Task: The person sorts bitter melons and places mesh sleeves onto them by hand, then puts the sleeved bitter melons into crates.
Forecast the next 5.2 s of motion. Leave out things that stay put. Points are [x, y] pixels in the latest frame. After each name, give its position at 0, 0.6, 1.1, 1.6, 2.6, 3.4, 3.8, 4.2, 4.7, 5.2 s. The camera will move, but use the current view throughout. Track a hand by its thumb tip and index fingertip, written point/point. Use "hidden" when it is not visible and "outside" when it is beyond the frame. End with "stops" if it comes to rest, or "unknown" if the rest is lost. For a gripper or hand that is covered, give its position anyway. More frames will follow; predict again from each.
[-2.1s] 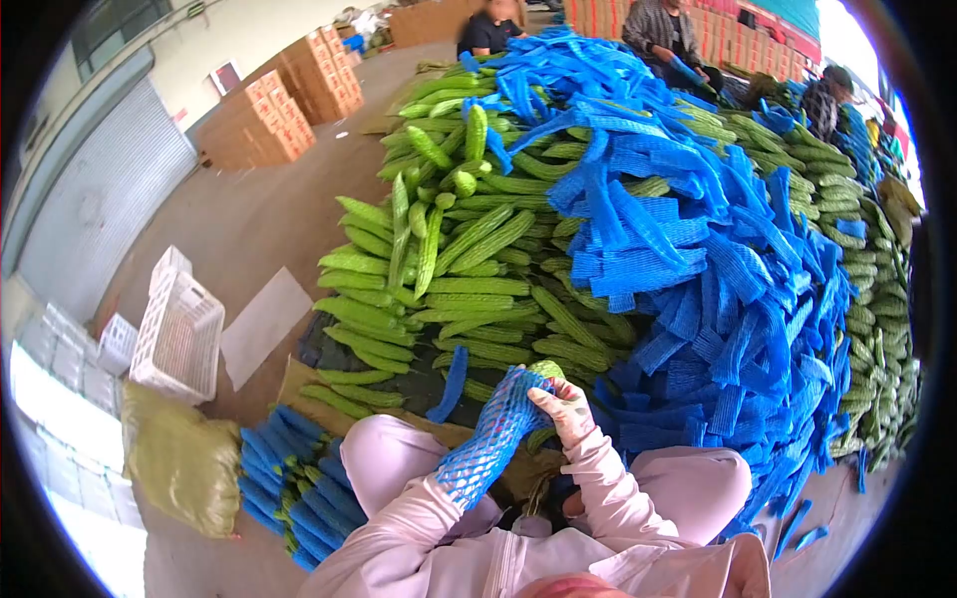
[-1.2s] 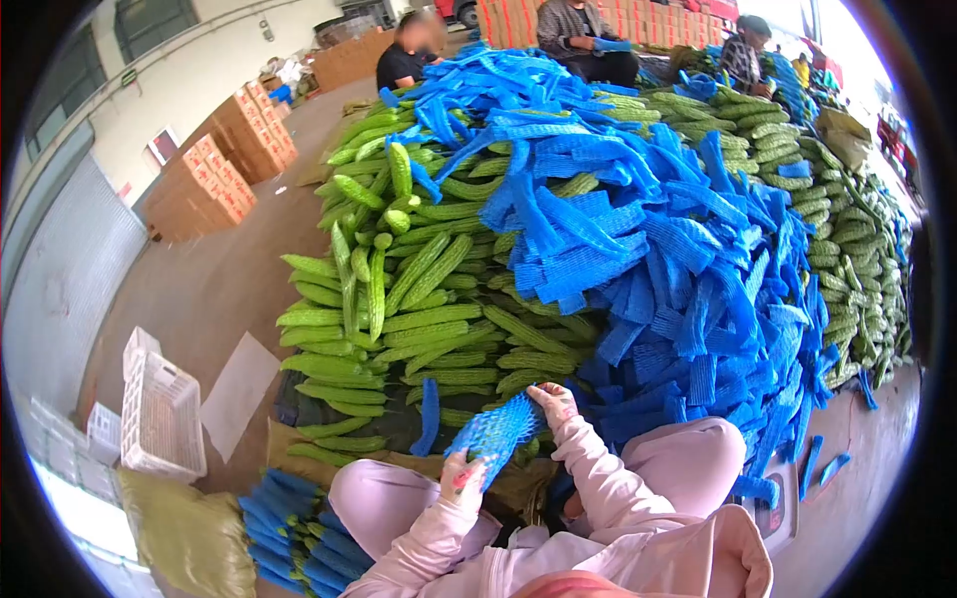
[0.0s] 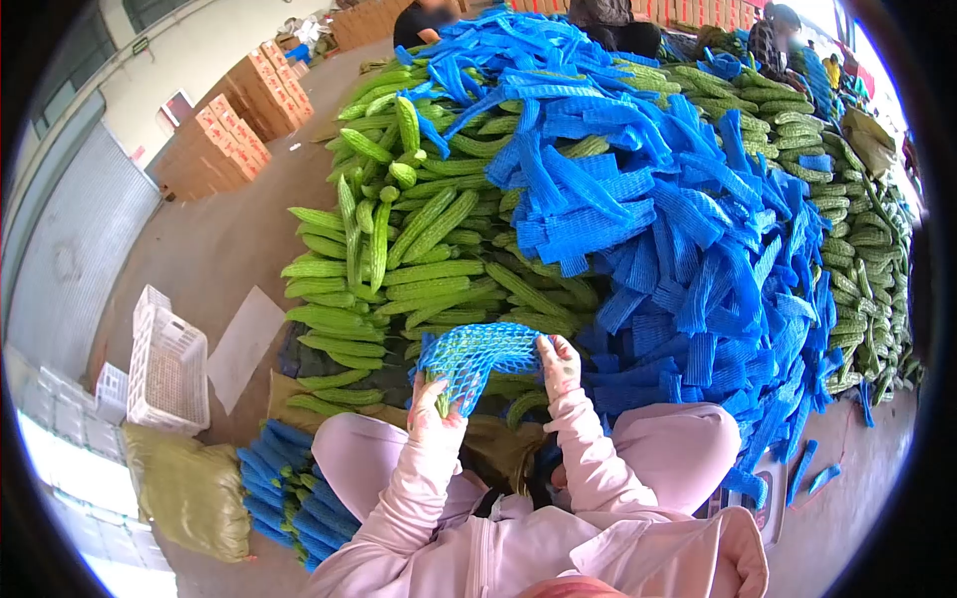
green bitter melon: [467, 363] [504, 392] [505, 402] [502, 418] [474, 402] [479, 403] [480, 393] [426, 405] [413, 383] [288, 474]
blue mesh sleeve: [473, 356] [500, 408] [502, 427] [501, 438] [489, 389] [479, 403] [479, 393] [423, 399] [405, 374] [282, 472]
left hand: [442, 384]/[438, 365] [475, 458]/[499, 438] [478, 467]/[501, 453] [482, 470]/[509, 460] [441, 452]/[441, 418] [439, 377]/[423, 342] [438, 377]/[443, 361] [389, 366]/[420, 361] [389, 392]/[407, 379] [297, 479]/[297, 475]
right hand: [536, 339]/[532, 342] [519, 355]/[517, 351] [503, 365]/[513, 358] [471, 382]/[470, 377] [509, 342]/[511, 334] [500, 403]/[474, 401] [486, 400]/[472, 383] [466, 457]/[456, 423] [438, 446]/[442, 397] [486, 413]/[472, 378]

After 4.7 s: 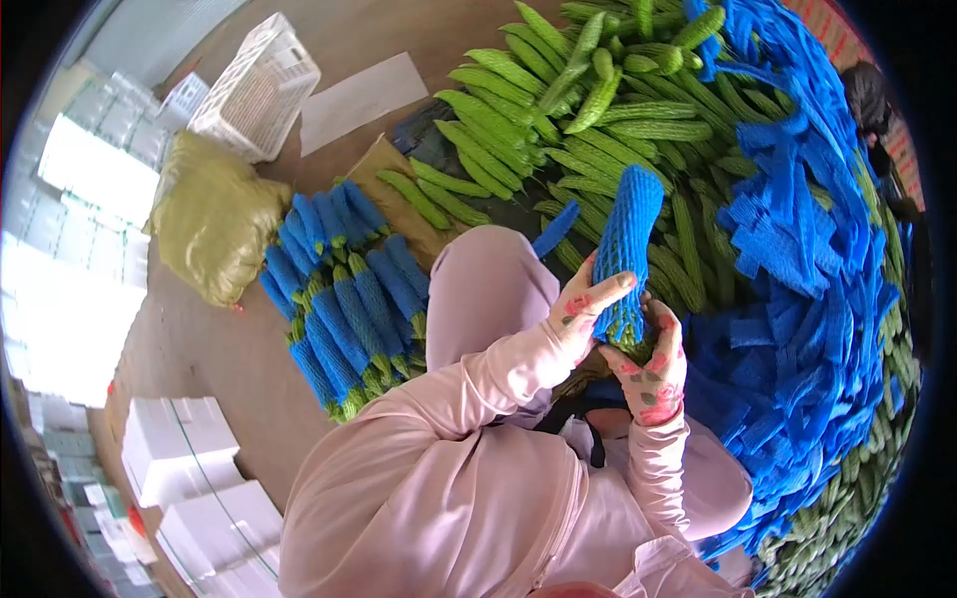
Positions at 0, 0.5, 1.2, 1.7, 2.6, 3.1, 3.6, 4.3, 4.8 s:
green bitter melon: [625, 266] [355, 254] [388, 283] hidden hidden hidden hidden hidden hidden
blue mesh sleeve: [625, 251] [349, 248] [386, 278] hidden hidden hidden hidden hidden hidden
blue mesh sleeve: hidden hidden hidden hidden [696, 282] [685, 295] [691, 293] [679, 301] [686, 276]
left hand: [625, 265]/[628, 258] [364, 266]/[365, 259] [397, 308]/[372, 309] [445, 187]/[447, 173] [702, 266]/[700, 263] [695, 277]/[678, 275] [692, 355]/[715, 351] [643, 295]/[649, 292] [649, 274]/[650, 273]
right hand: [605, 348]/[651, 305] [640, 339]/[656, 298] [628, 353]/[645, 324] [755, 294]/[776, 276] [712, 289]/[718, 275] [699, 298]/[696, 286] [707, 304]/[704, 292] [680, 308]/[681, 308] [655, 319]/[655, 321]

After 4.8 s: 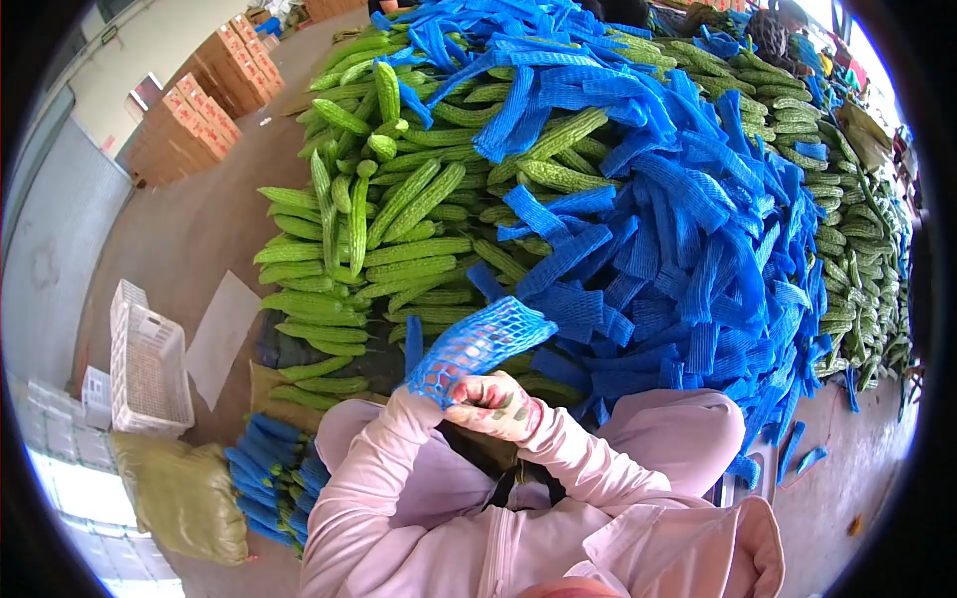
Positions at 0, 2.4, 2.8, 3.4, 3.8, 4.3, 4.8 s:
blue mesh sleeve: [478, 344] [441, 384] [487, 362] [366, 427] [285, 498] hidden hidden
green bitter melon: [565, 176] [505, 281] [491, 360] [402, 403] [284, 498] hidden hidden
left hand: [458, 360]/[463, 355] [465, 383]/[467, 361] [452, 410]/[457, 399] [369, 470]/[380, 414] [304, 497]/[296, 498] [328, 482]/[298, 485] [445, 323]/[441, 283]
right hand: [454, 417]/[458, 416] [481, 323]/[484, 326] [521, 290]/[523, 287] [400, 444]/[395, 390] [467, 381]/[461, 358] [535, 318]/[544, 293] [538, 246]/[537, 248]

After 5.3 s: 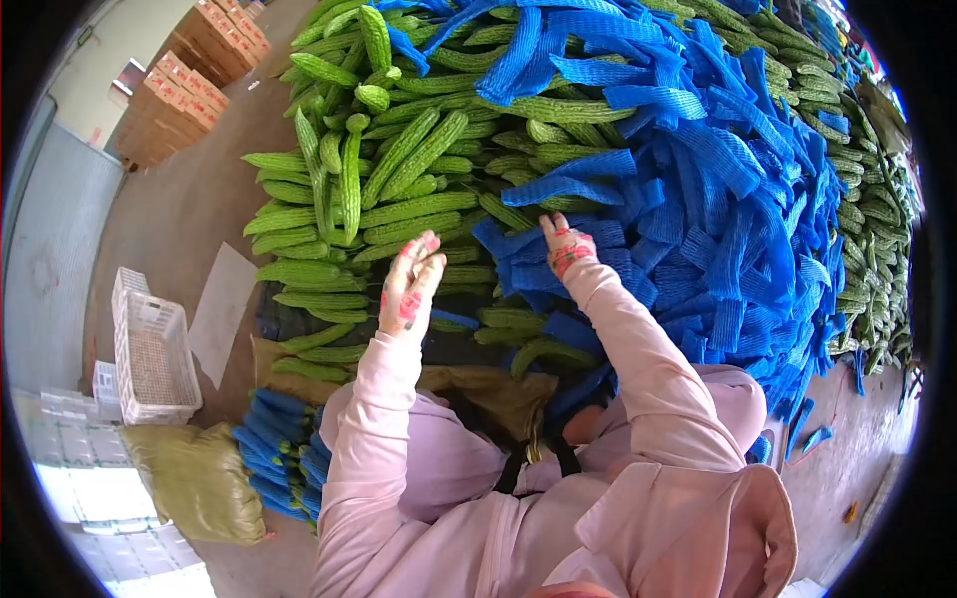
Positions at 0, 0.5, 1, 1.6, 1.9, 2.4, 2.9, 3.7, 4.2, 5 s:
blue mesh sleeve: [538, 247] [491, 279] [511, 308] [560, 291] [511, 278] [483, 301] [419, 316] [427, 345] [434, 381] [472, 381]
green bitter melon: [565, 109] [565, 109] [565, 109] [565, 109] [565, 109] [565, 109] [565, 109] [557, 114] [552, 242] [489, 340]
left hand: [432, 259]/[426, 234] [451, 273]/[452, 253] [478, 304]/[481, 304] [500, 316]/[510, 300] [460, 285]/[481, 269] [493, 289]/[500, 270] [451, 251]/[447, 229] [430, 233]/[446, 242] [519, 329]/[508, 278] [422, 404]/[434, 376]
right hand: [555, 247]/[546, 222] [526, 261]/[516, 246] [525, 304]/[508, 292] [509, 328]/[511, 313] [489, 349]/[490, 342] [460, 391]/[462, 390] [431, 413]/[432, 403] [567, 127]/[562, 103] [574, 253]/[557, 218] [500, 300]/[506, 300]

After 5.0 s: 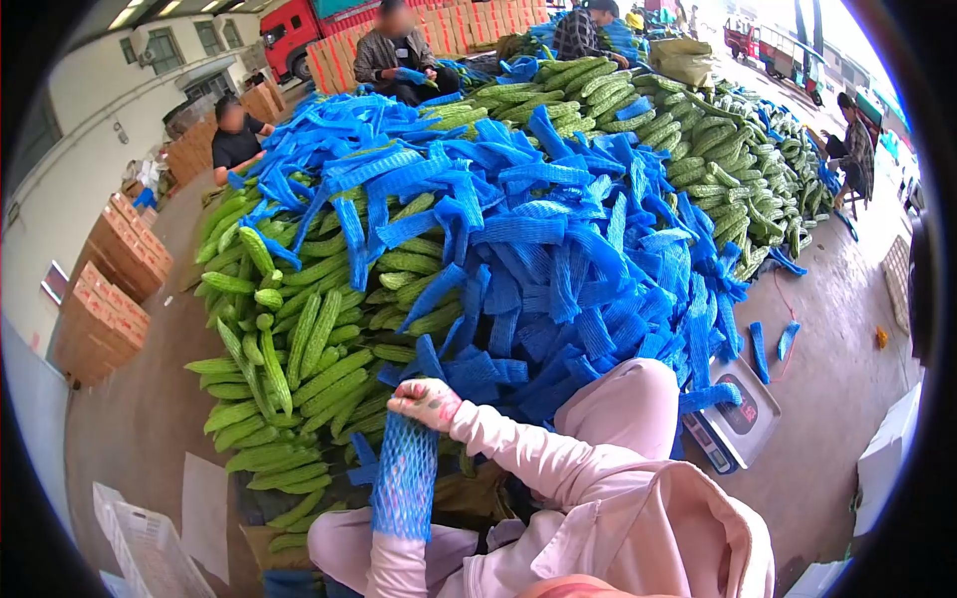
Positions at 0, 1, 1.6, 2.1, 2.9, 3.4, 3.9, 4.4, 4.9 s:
blue mesh sleeve: [405, 471] [399, 444] [444, 449] [449, 472] [434, 469] [429, 472] [442, 475] [443, 479] [433, 483]
green bitter melon: [408, 441] [405, 421] [424, 423] [410, 453] [414, 461] [406, 456] [424, 460] [425, 462] [414, 462]
left hand: [380, 505]/[382, 483] [377, 505]/[380, 481] [460, 519]/[451, 494] [406, 459]/[393, 448] [382, 435]/[368, 427] [368, 444]/[397, 427] [379, 449]/[409, 433] [382, 451]/[413, 438] [361, 459]/[390, 438]
right hand: [391, 405]/[398, 404] [441, 449]/[415, 433] [437, 408]/[418, 416] [427, 452]/[403, 431] [430, 476]/[406, 425] [405, 465]/[397, 427] [412, 452]/[399, 413] [409, 443]/[404, 426] [405, 454]/[399, 433]

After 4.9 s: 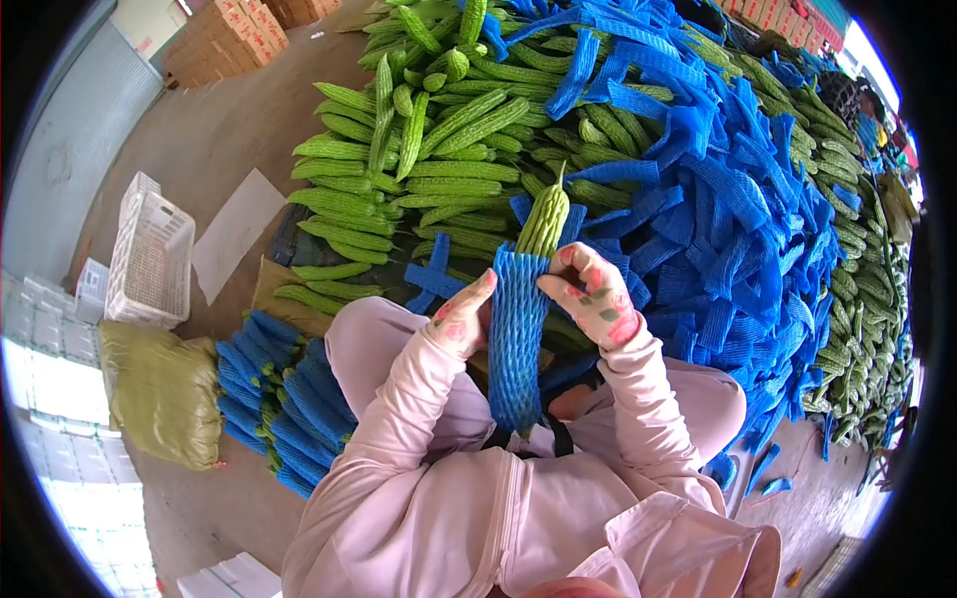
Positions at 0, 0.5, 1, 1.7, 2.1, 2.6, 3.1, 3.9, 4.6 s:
blue mesh sleeve: [517, 338] [521, 336] [252, 363] [312, 399] hidden hidden hidden hidden hidden
green bitter melon: [522, 306] [526, 311] [257, 365] [313, 402] hidden hidden hidden hidden hidden
blue mesh sleeve: [613, 172] [613, 172] [613, 172] [613, 172] [613, 172] [629, 160] [533, 227] [519, 218] [549, 243]
left hand: [491, 268]/[527, 268] [496, 275]/[532, 276] [200, 352]/[221, 335] [288, 417]/[282, 421] [420, 228]/[401, 179] [513, 220]/[518, 199] [529, 216]/[532, 210] [496, 226]/[503, 210] [513, 234]/[527, 227]
right hand: [539, 294]/[553, 271] [547, 247]/[552, 246] [569, 262]/[564, 247] [557, 295]/[563, 276] [575, 227]/[588, 201] [611, 165]/[624, 161] [540, 226]/[556, 227] [551, 237]/[547, 226] [513, 271]/[514, 264]

